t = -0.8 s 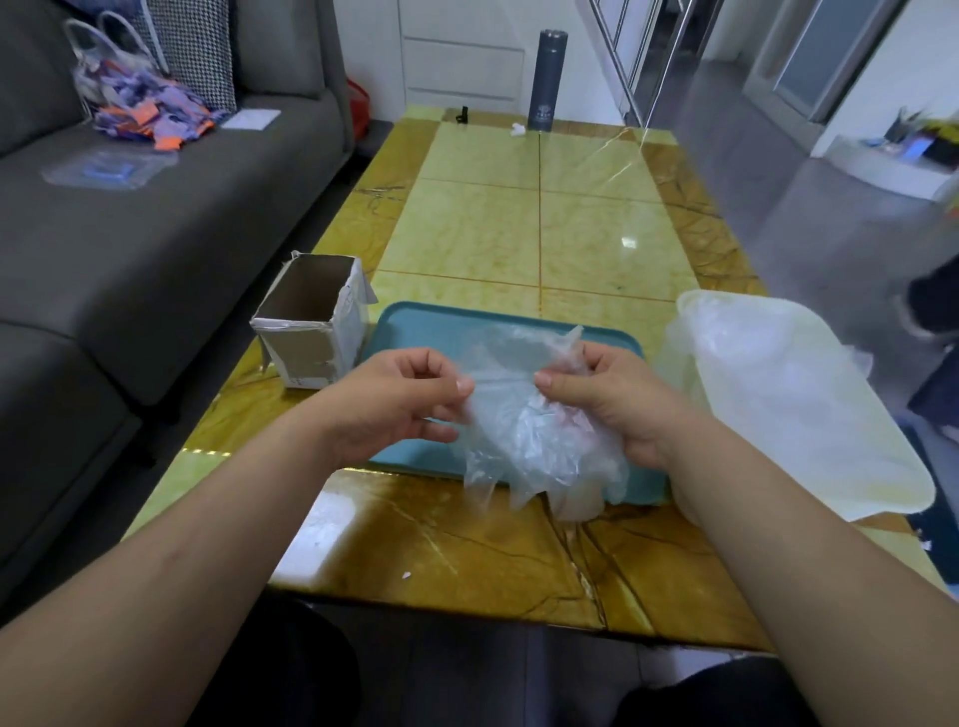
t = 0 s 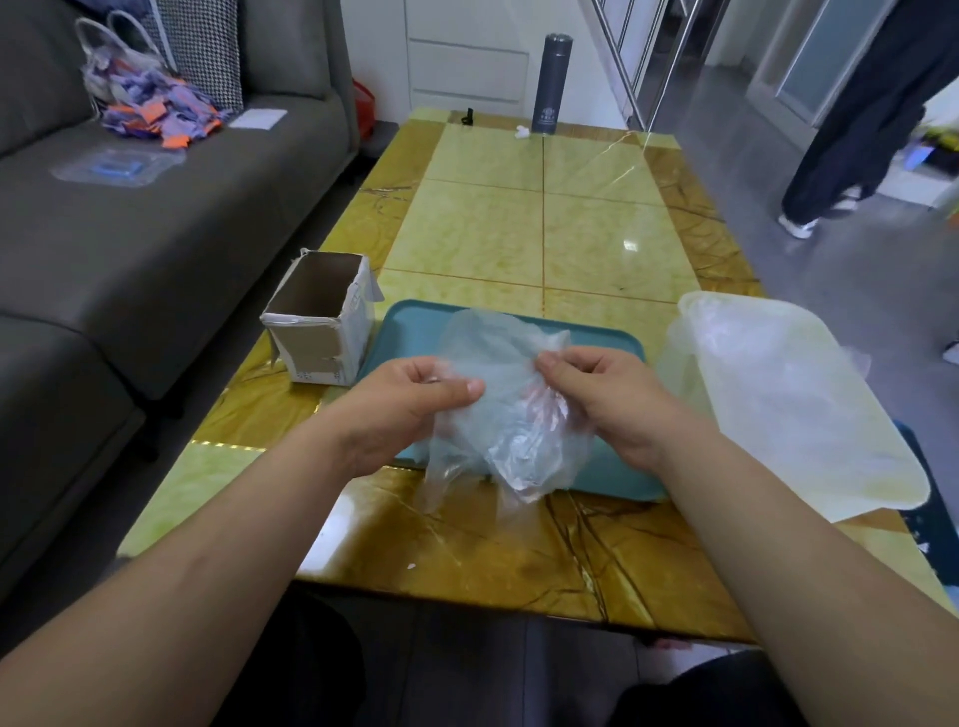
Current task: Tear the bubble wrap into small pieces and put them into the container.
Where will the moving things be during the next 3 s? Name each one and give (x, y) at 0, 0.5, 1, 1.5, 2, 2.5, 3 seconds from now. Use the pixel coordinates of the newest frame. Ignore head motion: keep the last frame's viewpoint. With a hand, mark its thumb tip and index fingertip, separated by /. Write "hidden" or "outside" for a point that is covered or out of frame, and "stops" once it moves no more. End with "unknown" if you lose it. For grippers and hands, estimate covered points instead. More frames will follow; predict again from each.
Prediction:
bunch of clear crumpled plastic wrap: (505, 408) (487, 379) (508, 401) (524, 394) (645, 341) (784, 362) (767, 391)
left hand: (481, 394)/(471, 394) (405, 315)/(416, 336) (481, 369)/(476, 371) (497, 349)/(463, 347) (609, 329)/(610, 339) (743, 306)/(711, 340) (747, 418)/(723, 407)
right hand: (538, 360)/(530, 375) (597, 344)/(586, 363) (568, 333)/(533, 339) (552, 356)/(541, 355) (668, 305)/(667, 315) (842, 340)/(843, 338) (781, 387)/(765, 347)

